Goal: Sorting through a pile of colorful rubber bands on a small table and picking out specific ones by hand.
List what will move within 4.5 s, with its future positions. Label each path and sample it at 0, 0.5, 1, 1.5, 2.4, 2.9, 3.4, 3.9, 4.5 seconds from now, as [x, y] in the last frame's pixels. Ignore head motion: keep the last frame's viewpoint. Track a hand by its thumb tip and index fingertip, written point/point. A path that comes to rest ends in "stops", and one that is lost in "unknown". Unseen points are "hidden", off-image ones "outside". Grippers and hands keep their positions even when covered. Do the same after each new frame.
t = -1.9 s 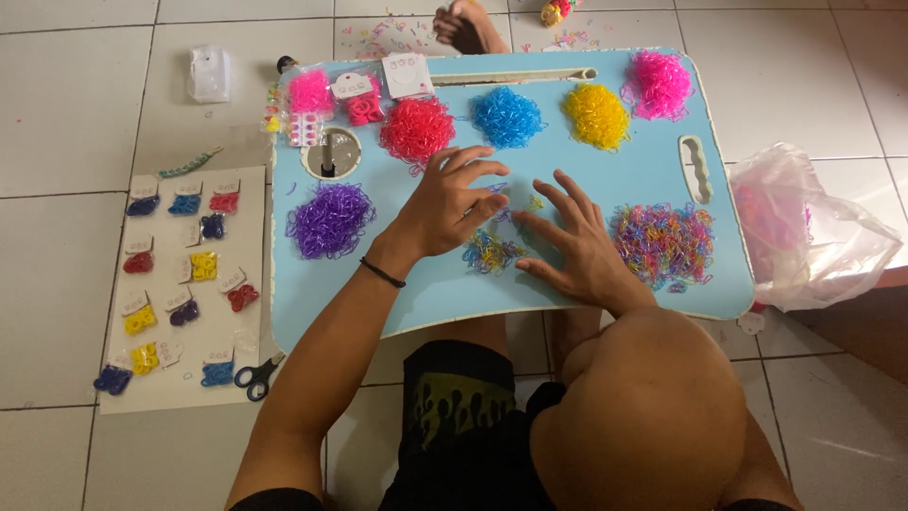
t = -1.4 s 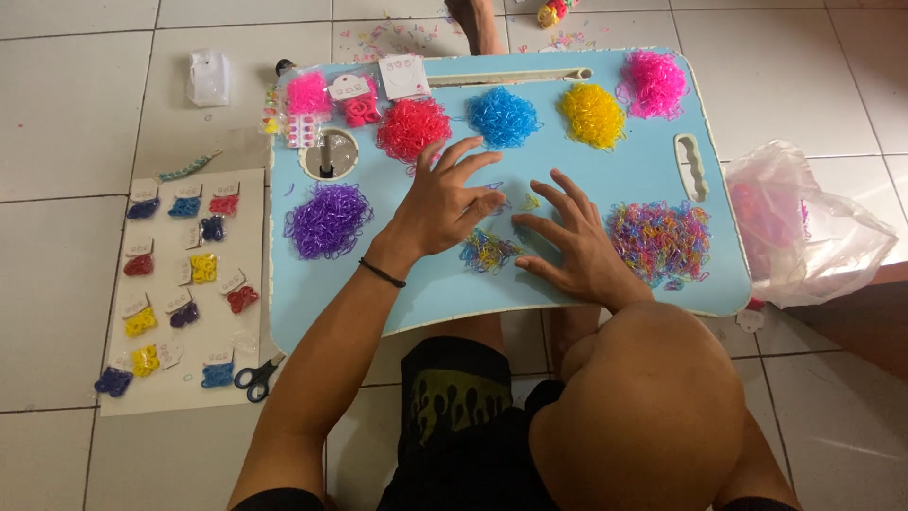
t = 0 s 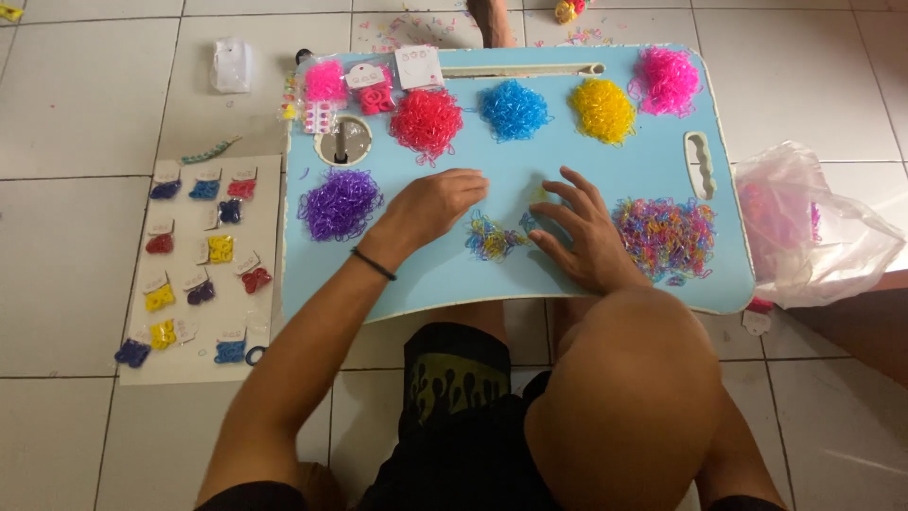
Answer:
small bunch of purple rubber bands: [482, 186] [371, 190] hidden hidden hidden hidden hidden hidden hidden
left hand: [468, 197]/[483, 191] [384, 220]/[384, 215] [322, 190]/[321, 160] [366, 179]/[370, 152] [508, 215]/[527, 203] [501, 208]/[512, 200] [506, 219]/[505, 214] [509, 212]/[508, 211] [514, 214]/[513, 213]
right hand: [530, 237]/[527, 213] [534, 231]/[530, 212] [539, 231]/[532, 207] [543, 226]/[534, 203] [549, 228]/[528, 216] [548, 230]/[527, 222] [548, 230]/[530, 216] [547, 230]/[531, 215] [529, 241]/[518, 216]

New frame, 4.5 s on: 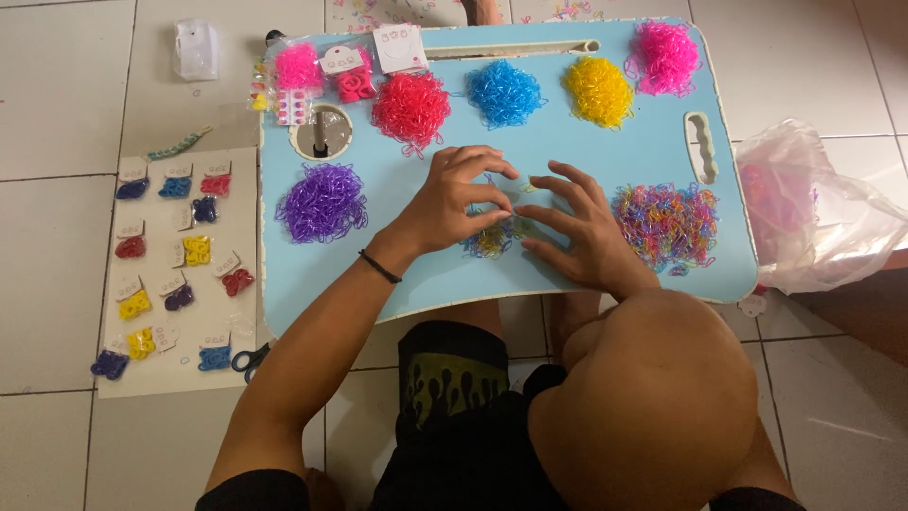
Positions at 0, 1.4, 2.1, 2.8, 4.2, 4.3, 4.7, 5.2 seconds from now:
left hand: [510, 213]/[509, 212] [531, 220]/[529, 214] [529, 221]/[525, 219] [530, 218]/[526, 216] [514, 222]/[510, 213] [510, 234]/[513, 218] [511, 227]/[509, 224] [521, 227]/[520, 222]
right hand: [526, 242]/[514, 216] [537, 226]/[528, 220] [537, 228]/[528, 218] [538, 224]/[530, 222] [537, 230]/[530, 217] stops

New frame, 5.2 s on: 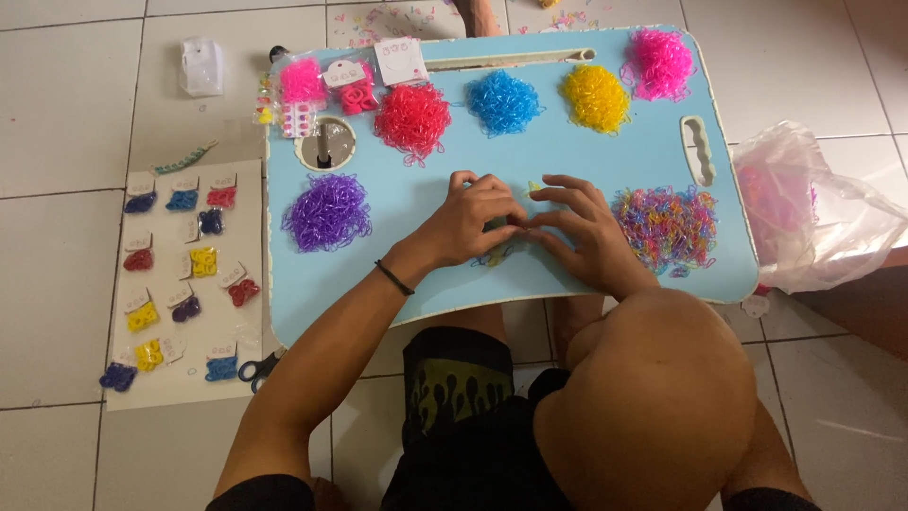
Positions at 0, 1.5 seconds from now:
left hand: [520, 230]/[519, 225] [482, 177]/[486, 175]

